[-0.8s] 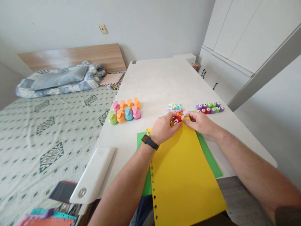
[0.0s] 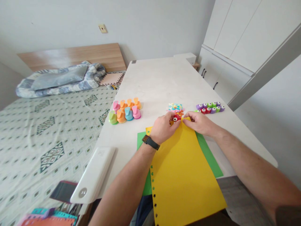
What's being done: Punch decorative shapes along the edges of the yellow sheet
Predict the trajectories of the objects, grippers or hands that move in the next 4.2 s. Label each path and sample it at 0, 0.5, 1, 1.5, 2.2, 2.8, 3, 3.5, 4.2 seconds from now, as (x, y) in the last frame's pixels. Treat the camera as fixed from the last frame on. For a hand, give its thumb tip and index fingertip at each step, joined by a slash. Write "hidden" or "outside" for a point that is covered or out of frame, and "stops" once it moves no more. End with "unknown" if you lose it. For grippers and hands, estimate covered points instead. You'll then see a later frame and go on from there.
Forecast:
small red craft punch: (176, 118) (177, 118) (172, 114) (175, 116) (179, 119) (173, 114) (168, 114) (139, 117) (115, 128)
left hand: (179, 121)/(177, 118) (180, 122)/(178, 117) (176, 117)/(174, 113) (177, 120)/(176, 114) (178, 124)/(180, 116) (176, 119)/(175, 113) (172, 117)/(171, 111) (140, 121)/(140, 114) (116, 131)/(113, 125)
right hand: (183, 122)/(183, 122) (182, 124)/(182, 124) (183, 122)/(183, 123) (182, 122)/(182, 122) (179, 123)/(177, 117) (183, 122)/(180, 115) (184, 122)/(181, 116) (184, 121)/(181, 118) (183, 122)/(181, 119)

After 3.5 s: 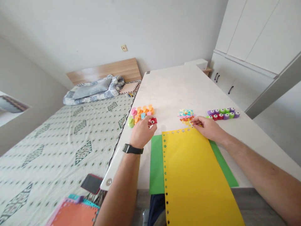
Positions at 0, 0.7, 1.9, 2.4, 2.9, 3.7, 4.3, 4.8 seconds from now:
yellow paper sheet: (194, 176) (194, 176) (194, 176) (194, 176) (194, 176) (194, 176) (194, 176) (190, 169)
small red craft punch: (153, 121) (133, 130) stops
small purple craft punch: (210, 113) (210, 113) (210, 113) (210, 113) (210, 112) (203, 107) (195, 120) (194, 122)
left hand: (155, 124)/(154, 119) (134, 133)/(132, 128) (181, 125)/(180, 121) (182, 127)/(182, 130) stops
right hand: (195, 126)/(192, 123) (194, 127)/(192, 124) (195, 122)/(193, 118) (209, 112)/(209, 107) (212, 111)/(212, 110) (207, 108)/(206, 105) (195, 124)/(192, 116) (194, 125)/(192, 118)

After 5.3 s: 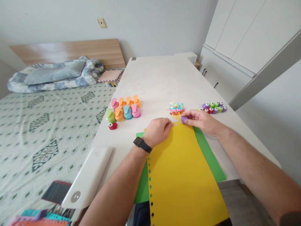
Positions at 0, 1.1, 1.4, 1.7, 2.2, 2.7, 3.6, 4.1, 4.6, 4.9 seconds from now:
small purple craft punch: (184, 119) (186, 120) (185, 120) (186, 121) (185, 122) (185, 121) (186, 116) (188, 112) (188, 111) (188, 110)
left hand: (171, 124)/(171, 127) (173, 125)/(172, 127) (173, 124)/(172, 127) (173, 125)/(172, 128) (189, 129)/(183, 121) (189, 126)/(185, 123) (176, 125)/(177, 125) stops
right hand: (185, 122)/(181, 117) (185, 125)/(182, 120) (184, 125)/(182, 120) (184, 125)/(182, 121) (184, 126)/(179, 120) (186, 126)/(180, 121) (185, 119)/(182, 116) (189, 109)/(186, 113) (191, 106)/(185, 112) (192, 106)/(186, 112)

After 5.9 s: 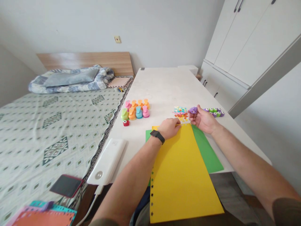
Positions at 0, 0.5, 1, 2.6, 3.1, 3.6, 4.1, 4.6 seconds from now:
small purple craft punch: (193, 110) (190, 113) (189, 112) (131, 123) stops
right hand: (197, 106)/(191, 112) (189, 110)/(191, 113) (188, 109)/(189, 112) (132, 126)/(131, 121) (129, 124)/(130, 120) (154, 108)/(156, 105) (206, 107)/(209, 107) (205, 104)/(207, 104)

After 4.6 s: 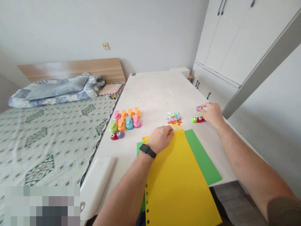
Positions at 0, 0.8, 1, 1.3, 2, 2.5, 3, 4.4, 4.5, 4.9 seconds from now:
small purple craft punch: (198, 109) (185, 115) (183, 116) (183, 117) (183, 117) (179, 122) (182, 118) (180, 123) stops
green paper sheet: (202, 157) (202, 157) (203, 157) (203, 153) (200, 150) stops
right hand: (199, 109)/(200, 108) (187, 116)/(186, 114) (186, 117)/(185, 115) (185, 118)/(184, 116) (185, 117)/(184, 116) (180, 120)/(180, 120) (183, 116)/(183, 117) (181, 123)/(177, 122) (181, 123)/(177, 122) (181, 123)/(178, 124)

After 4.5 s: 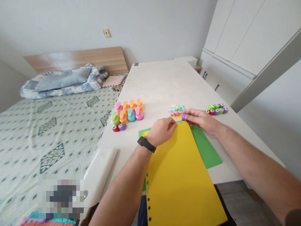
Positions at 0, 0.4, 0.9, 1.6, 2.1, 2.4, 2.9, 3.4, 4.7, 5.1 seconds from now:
right hand: (186, 117)/(181, 115) (186, 116)/(182, 117) (186, 114)/(183, 117) (186, 116)/(182, 116) (186, 116)/(181, 116) (186, 117)/(181, 116) (185, 118)/(180, 118) (184, 120)/(180, 119) (183, 123)/(181, 122) (183, 124)/(182, 122)

